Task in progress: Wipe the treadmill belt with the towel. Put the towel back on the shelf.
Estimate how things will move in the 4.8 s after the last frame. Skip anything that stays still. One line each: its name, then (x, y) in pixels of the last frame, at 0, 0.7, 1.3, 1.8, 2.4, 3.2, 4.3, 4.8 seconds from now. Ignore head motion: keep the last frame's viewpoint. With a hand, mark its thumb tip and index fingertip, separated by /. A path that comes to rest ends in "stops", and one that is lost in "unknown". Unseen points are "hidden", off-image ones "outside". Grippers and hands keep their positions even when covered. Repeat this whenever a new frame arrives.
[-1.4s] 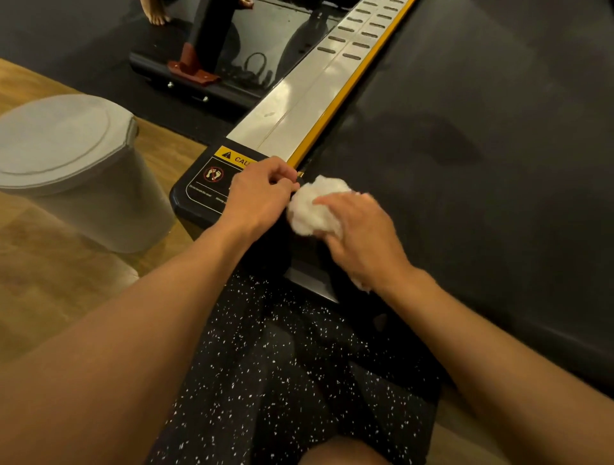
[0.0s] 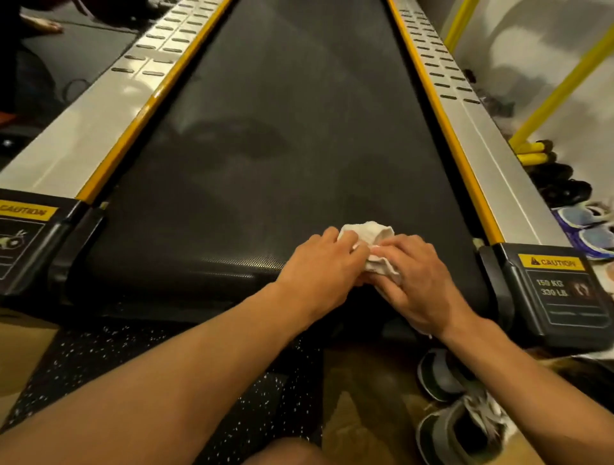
white towel: (370, 247) (452, 235) (445, 251) (232, 452) hidden hidden hidden hidden
left hand: (361, 260)/(366, 236) (429, 248)/(442, 221) (436, 276)/(434, 262) (215, 355)/(212, 352) unknown
right hand: (380, 271)/(374, 245) (448, 258)/(455, 245) (439, 281)/(453, 259) (226, 418)/(255, 334) unknown

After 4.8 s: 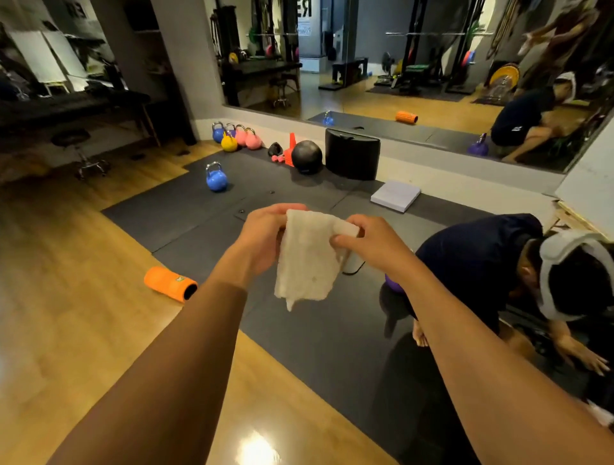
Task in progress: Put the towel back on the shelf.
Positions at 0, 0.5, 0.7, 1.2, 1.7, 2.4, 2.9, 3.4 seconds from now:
white towel: (309, 255) (312, 153) (324, 134) (336, 100) (345, 84) (350, 80) (354, 92) (356, 117)
left hand: (292, 216)/(304, 206) (295, 134)/(301, 134) (310, 111)/(316, 117) (328, 80)/(328, 85) (338, 73)/(339, 74) (343, 72)/(345, 74) (350, 88)/(350, 90) (350, 118)/(351, 117)
right hand: (328, 234)/(334, 229) (324, 131)/(326, 133) (335, 115)/(337, 117) (345, 84)/(345, 86) (354, 75)/(354, 74) (357, 73)/(356, 74) (360, 89)/(361, 90) (360, 117)/(361, 116)

